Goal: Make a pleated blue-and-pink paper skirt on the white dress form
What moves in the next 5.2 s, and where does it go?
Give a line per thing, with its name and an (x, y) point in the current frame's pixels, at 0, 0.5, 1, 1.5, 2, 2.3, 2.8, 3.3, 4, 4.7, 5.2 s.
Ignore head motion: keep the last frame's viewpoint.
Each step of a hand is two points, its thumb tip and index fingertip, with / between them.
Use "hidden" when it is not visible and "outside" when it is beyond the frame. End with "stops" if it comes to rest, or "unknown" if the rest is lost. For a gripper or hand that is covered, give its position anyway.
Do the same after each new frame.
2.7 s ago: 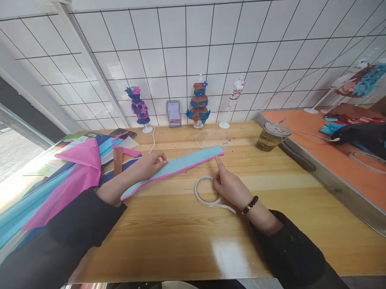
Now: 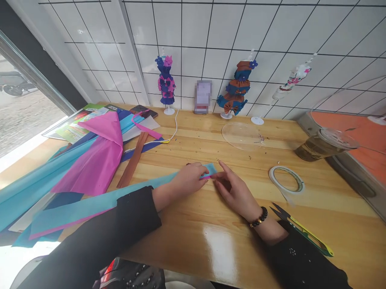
right hand: (218, 183)/(218, 161) (216, 182)/(217, 161) (216, 181)/(216, 160) (217, 180)/(216, 160) (218, 180)/(217, 159) (217, 180)/(217, 159) (217, 180)/(217, 159) (216, 181)/(215, 161) (218, 179)/(213, 175) (214, 181)/(210, 181) (215, 177)/(211, 178)

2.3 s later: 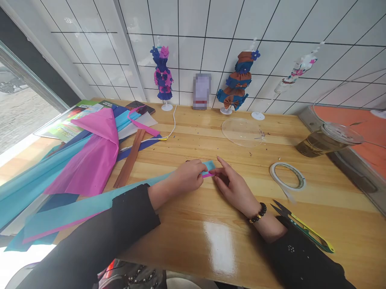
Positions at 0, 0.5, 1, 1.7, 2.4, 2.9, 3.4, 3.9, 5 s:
right hand: (216, 178)/(216, 157) (217, 178)/(216, 157) (216, 179)/(214, 159) (218, 177)/(213, 172) (214, 179)/(209, 179) (215, 175)/(211, 176) (214, 177)/(211, 179) (214, 174)/(210, 176) (214, 175)/(208, 176)

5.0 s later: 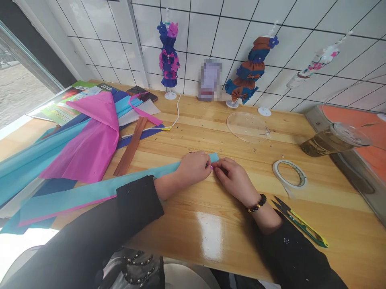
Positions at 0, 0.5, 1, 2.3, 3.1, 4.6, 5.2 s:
right hand: (217, 169)/(211, 169) (218, 170)/(210, 169) (220, 168)/(214, 160) (218, 169)/(211, 155) (217, 168)/(211, 155) (224, 168)/(216, 169) (227, 166)/(219, 164)

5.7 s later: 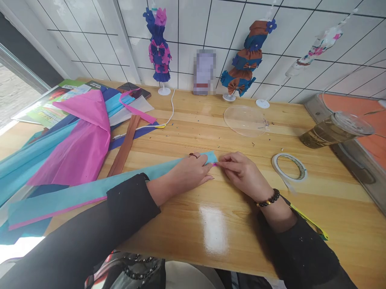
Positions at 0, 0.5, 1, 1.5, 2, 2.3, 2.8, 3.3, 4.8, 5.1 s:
left hand: (212, 179)/(210, 166) (211, 176)/(206, 169) (210, 173)/(206, 168) (210, 176)/(207, 168) (210, 172)/(202, 169) stops
right hand: (225, 167)/(214, 166) (223, 166)/(214, 161) (219, 168)/(212, 167) (220, 170)/(213, 167) (219, 172)/(212, 167) (218, 173)/(212, 168) (218, 173)/(212, 168) (219, 173)/(211, 166) (222, 174)/(212, 168) (222, 174)/(212, 168)

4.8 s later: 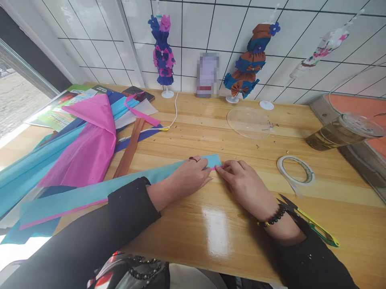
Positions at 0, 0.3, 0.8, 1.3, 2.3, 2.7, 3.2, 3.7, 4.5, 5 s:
long blue-and-pink layered paper strip: (124, 182) (124, 182) (124, 182) (124, 182) (125, 181) (122, 181) (130, 180) (132, 179) (134, 180) (136, 180)
left hand: (210, 179)/(206, 173) (211, 179)/(207, 171) (212, 179)/(207, 171) (212, 179)/(207, 172) (211, 178)/(207, 173) (210, 171)/(210, 169) (208, 175)/(215, 169) (208, 175)/(215, 168) (216, 176)/(213, 179) (213, 176)/(211, 178)
right hand: (226, 176)/(216, 170) (226, 176)/(216, 170) (222, 177)/(214, 170) (225, 175)/(217, 168) (227, 175)/(218, 168) (227, 171)/(216, 166) (226, 164)/(225, 151) (223, 167)/(224, 151) (224, 172)/(224, 149) (217, 174)/(219, 151)

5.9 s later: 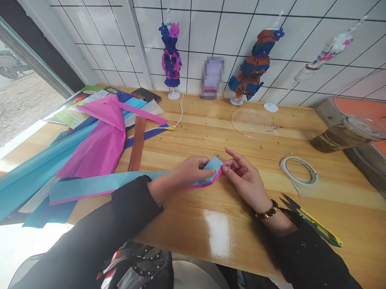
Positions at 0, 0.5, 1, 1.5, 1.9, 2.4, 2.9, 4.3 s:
left hand: (216, 173)/(211, 176) (218, 178)/(215, 182) (218, 179)/(219, 181) (218, 181)/(216, 185) (219, 180)/(213, 184) (221, 176)/(207, 179) stops

